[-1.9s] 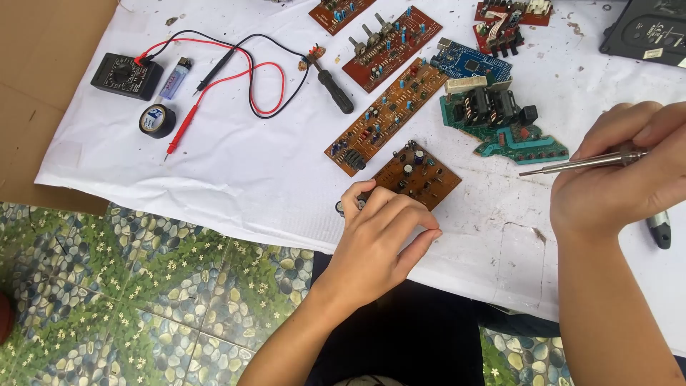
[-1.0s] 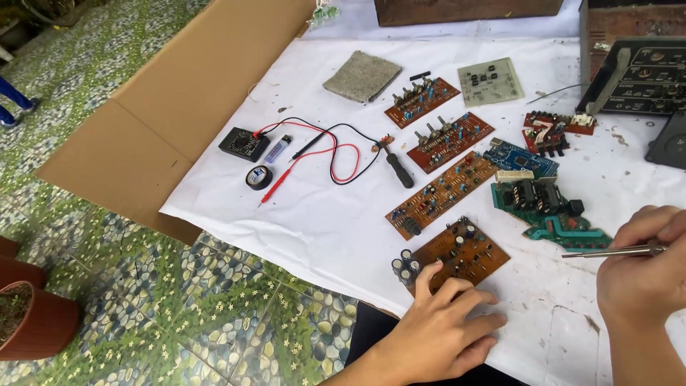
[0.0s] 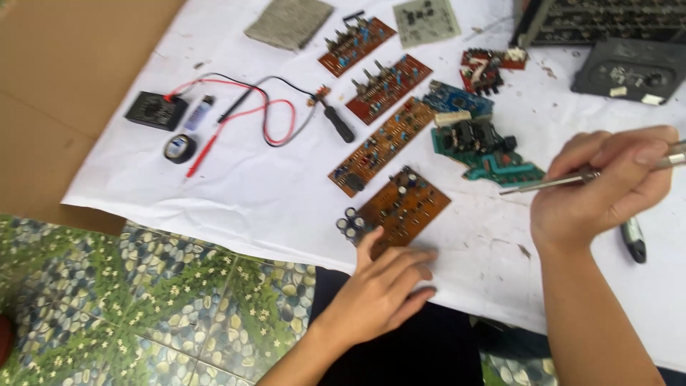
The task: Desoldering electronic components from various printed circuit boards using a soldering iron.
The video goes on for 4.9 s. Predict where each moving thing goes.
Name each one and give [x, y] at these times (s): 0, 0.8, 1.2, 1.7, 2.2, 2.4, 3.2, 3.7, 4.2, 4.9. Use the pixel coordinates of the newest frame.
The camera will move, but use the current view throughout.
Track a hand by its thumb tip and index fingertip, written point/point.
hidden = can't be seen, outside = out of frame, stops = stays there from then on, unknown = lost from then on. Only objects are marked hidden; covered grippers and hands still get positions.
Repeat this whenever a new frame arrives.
clear-handled tester screwdriver: [595, 174] [592, 183] [592, 183] [588, 182] [589, 189] [591, 187] [663, 160] [611, 186] [594, 185] outside
left hand: [433, 295]/[424, 284] [422, 290]/[426, 282] [417, 291]/[418, 286] [421, 289]/[425, 282] [409, 293]/[406, 292] [412, 287]/[396, 291] outside [422, 268]/[431, 249] [515, 376]/[498, 285] outside
right hand: [651, 152]/[605, 155] [647, 163]/[609, 166] [650, 165]/[609, 166] [641, 161]/[601, 163] [647, 172]/[612, 165] [650, 172]/[611, 164] [668, 135]/[631, 153] [634, 167]/[599, 168] [654, 170]/[616, 167] outside

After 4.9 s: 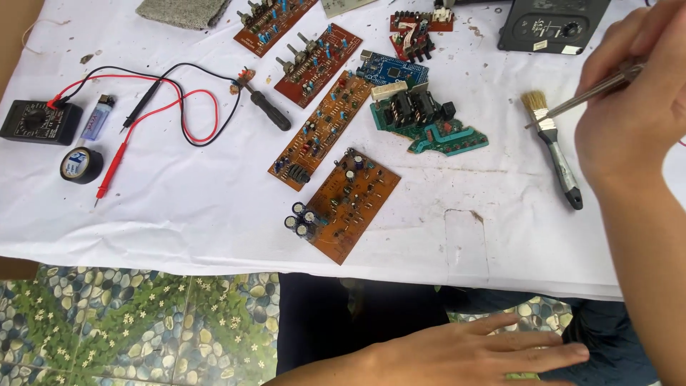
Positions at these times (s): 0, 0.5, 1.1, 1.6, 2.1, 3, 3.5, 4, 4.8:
clear-handled tester screwdriver: [627, 75] [570, 67] [441, 176] [442, 190] [442, 202] [411, 191] [419, 178] stops
left hand: [504, 381]/[558, 353] outside/[531, 375] [294, 361]/[293, 371] unknown
right hand: [685, 22]/[639, 50] [595, 19]/[550, 40] [424, 175]/[427, 169] [418, 190]/[427, 175] [451, 208]/[441, 189] [398, 205]/[424, 197] [407, 194]/[426, 188] stops

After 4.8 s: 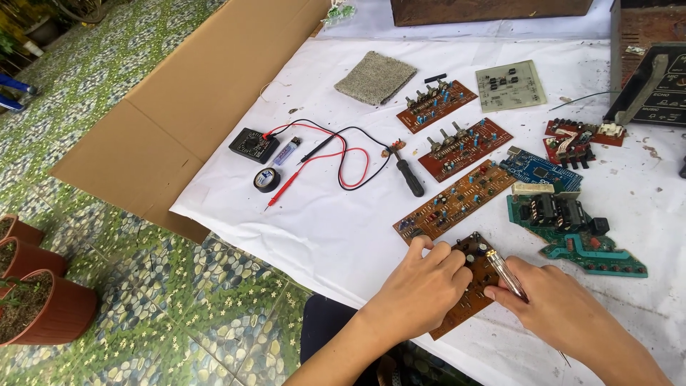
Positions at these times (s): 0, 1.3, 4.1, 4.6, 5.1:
clear-handled tester screwdriver: [516, 287] [521, 286] hidden hidden [525, 247]
left hand: [446, 285]/[451, 285] [458, 281]/[458, 284] [453, 250]/[463, 242] [462, 275]/[470, 275] [462, 284]/[466, 282]

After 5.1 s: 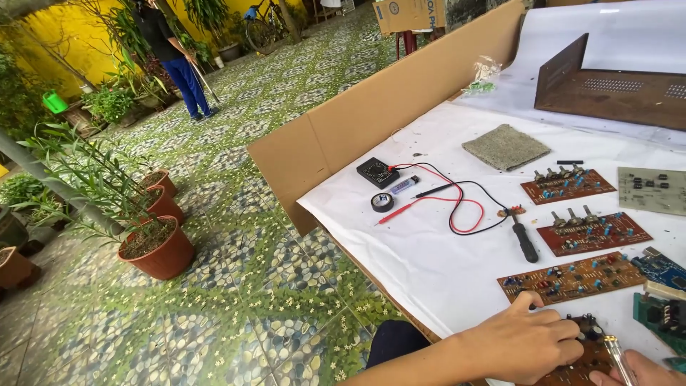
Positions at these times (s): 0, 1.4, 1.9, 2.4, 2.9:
clear-handled tester screwdriver: [623, 368] outside outside [612, 382] [627, 372]
left hand: [559, 357]/[562, 356] [557, 349]/[559, 352] [561, 355]/[568, 355] [542, 354]/[551, 356] [566, 354]/[566, 356]
right hand: [594, 375]/[619, 377] [598, 385]/outside outside outside [604, 381]/[629, 384]

